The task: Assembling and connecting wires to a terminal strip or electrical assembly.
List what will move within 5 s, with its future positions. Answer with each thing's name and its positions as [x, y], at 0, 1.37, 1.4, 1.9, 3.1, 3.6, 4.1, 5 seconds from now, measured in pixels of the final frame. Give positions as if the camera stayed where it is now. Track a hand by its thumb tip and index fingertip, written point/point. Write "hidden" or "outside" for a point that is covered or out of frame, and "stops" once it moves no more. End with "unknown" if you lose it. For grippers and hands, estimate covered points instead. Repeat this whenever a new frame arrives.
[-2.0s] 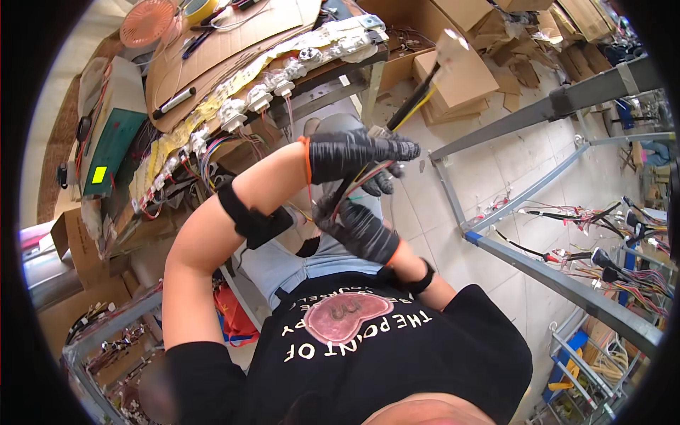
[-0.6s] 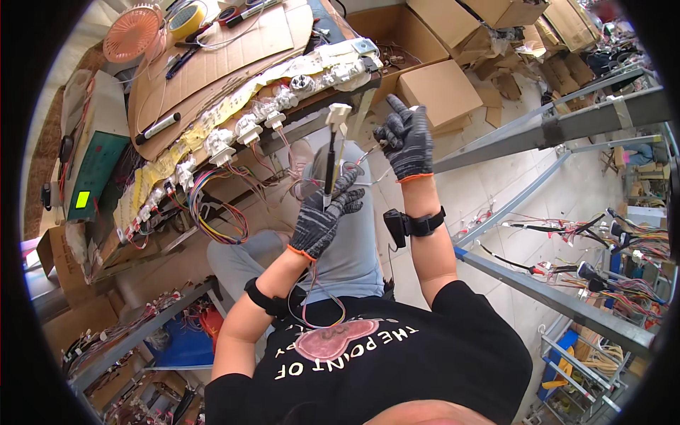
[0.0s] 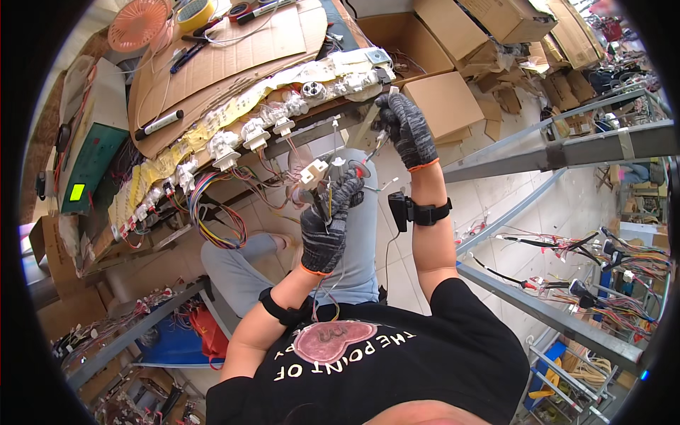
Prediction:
black-sleeved wire harness with white connectors: [321, 202] [315, 204] [313, 204] [313, 202] [313, 188] [312, 183] [306, 161] [333, 148]
left hand: [346, 200]/[352, 182] [335, 196]/[340, 175] [336, 197]/[339, 175] [340, 194]/[344, 173] [333, 173]/[334, 156] [330, 171]/[317, 155] [308, 171]/[312, 165] [332, 167]/[328, 146]
right hand: [386, 105]/[381, 102] [374, 108]/[365, 109] [372, 107]/[363, 108] [366, 100]/[360, 104] [354, 98]/[356, 107] [354, 93]/[353, 106] [380, 107]/[390, 104] [334, 119]/[339, 102]

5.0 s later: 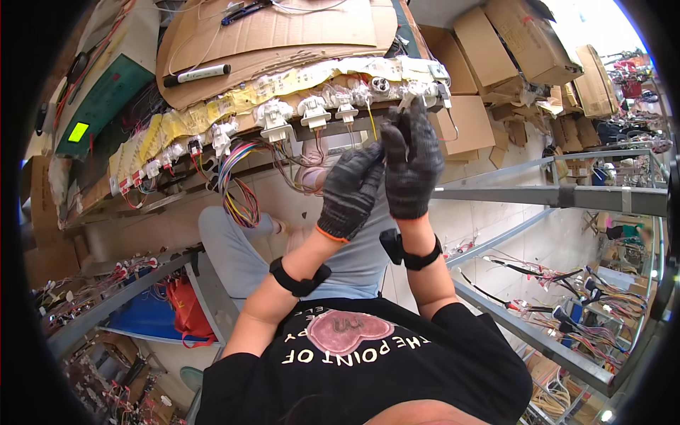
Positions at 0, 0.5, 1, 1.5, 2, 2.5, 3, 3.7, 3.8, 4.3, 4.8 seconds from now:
black-sleeved wire harness with white connectors: [387, 147] [390, 146] [386, 176] [370, 176] [378, 169] [366, 173] [372, 164] stops
left hand: [377, 164]/[378, 143] [392, 164]/[392, 154] [246, 200]/[261, 202] [179, 178]/[187, 175] [205, 160]/[207, 169] [201, 158]/[200, 167] [189, 179]/[189, 182] [161, 179]/[161, 174] [163, 179]/[163, 174] [170, 171]/[170, 168] [167, 167]/[172, 170]
right hand: [398, 120]/[405, 106] [398, 99]/[397, 80] [382, 85]/[393, 77] [376, 88]/[389, 72] [395, 71]/[401, 73] [378, 83]/[388, 73] [388, 88]/[397, 70] [388, 91]/[399, 69] [390, 87]/[399, 69] [398, 83]/[400, 69] [390, 88]/[399, 65]

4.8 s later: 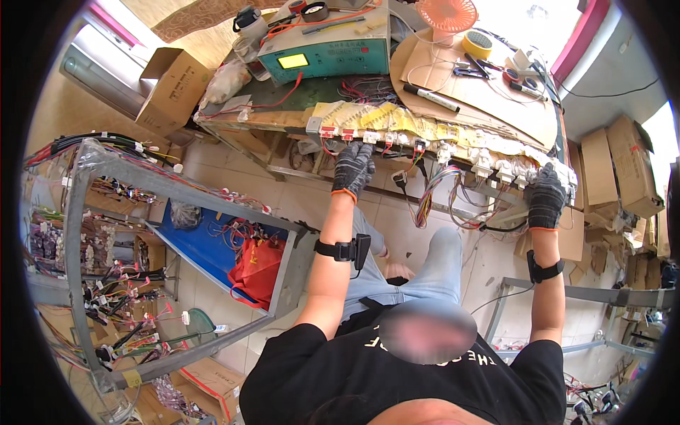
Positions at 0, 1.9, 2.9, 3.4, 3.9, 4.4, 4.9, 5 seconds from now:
left hand: [371, 144]/[372, 149] [360, 138]/[364, 145] [357, 150]/[353, 145] [353, 150]/[348, 145] [362, 152]/[358, 143] [335, 146]/[331, 148] [349, 149]/[360, 145] [352, 151]/[364, 144]
right hand: [538, 178]/[549, 164] [541, 194]/[549, 184] [536, 187]/[544, 187] [528, 184]/[540, 173] [535, 186]/[548, 181] [538, 187]/[549, 178] stops

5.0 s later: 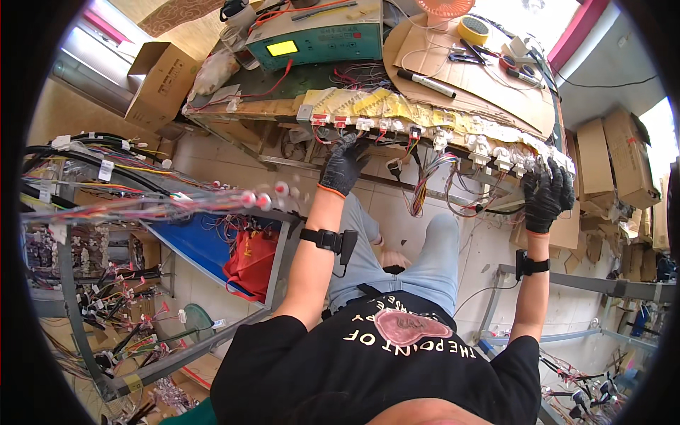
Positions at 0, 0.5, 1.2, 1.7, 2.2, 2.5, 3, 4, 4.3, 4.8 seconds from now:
left hand: [345, 139]/[357, 132] [349, 137]/[357, 132] [358, 136]/[358, 124] [346, 133]/[357, 128] [340, 133]/[340, 123] [341, 132]/[341, 121] [338, 132]/[343, 124] [341, 126]/[343, 118] [331, 144]/[339, 144] [352, 153]/[342, 136]

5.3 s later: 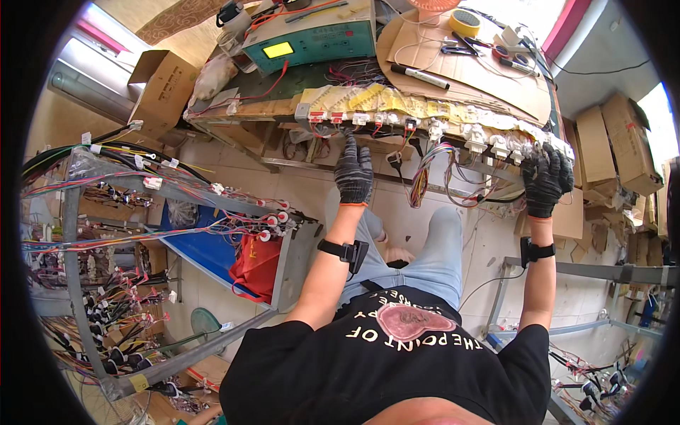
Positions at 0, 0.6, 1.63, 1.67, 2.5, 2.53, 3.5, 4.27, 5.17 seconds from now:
left hand: [363, 148]/[349, 130] [353, 131]/[357, 132] [355, 128]/[357, 128] [355, 128]/[356, 129] [309, 127]/[315, 130] [310, 127]/[316, 129] [313, 123]/[317, 124] [316, 124]/[316, 113] [287, 141]/[303, 133]
right hand: [531, 160]/[542, 151] [532, 164]/[540, 152] [530, 162]/[540, 150] [530, 162]/[541, 150] [531, 164]/[541, 153] [530, 163]/[541, 153] [531, 162]/[542, 153] [532, 167]/[537, 157] [547, 179]/[550, 171]

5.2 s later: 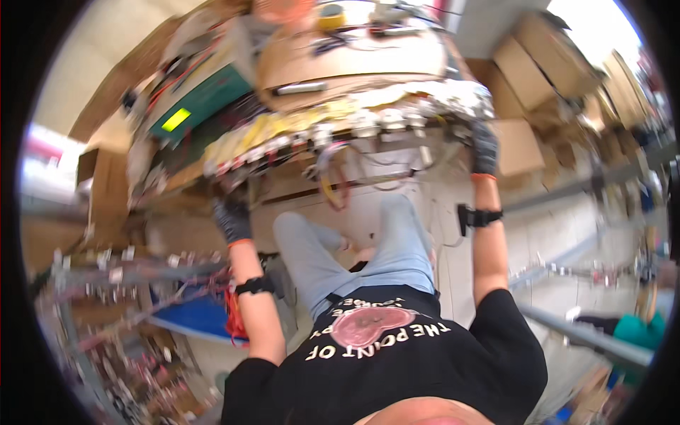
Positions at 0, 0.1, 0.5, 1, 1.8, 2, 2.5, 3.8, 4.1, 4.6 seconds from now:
black-sleeved wire harness with white connectors: [438, 159] [427, 161] [424, 169] [422, 166] [423, 165] [423, 165] [427, 165] [431, 168] [385, 187] [385, 187]
left hand: [216, 197]/[227, 184] [214, 208]/[224, 201] [237, 201]/[248, 203] [248, 177]/[246, 173] [262, 165]/[267, 165] [263, 165]/[268, 165] [260, 163]/[265, 165] [267, 157]/[270, 161] stops
right hand: [471, 127]/[471, 119] [466, 120]/[464, 116] [481, 112]/[476, 121] [481, 111]/[477, 119] [481, 114]/[477, 120] [481, 114]/[476, 121] [481, 113]/[475, 119] [479, 114]/[475, 117] [469, 139]/[472, 131] outside

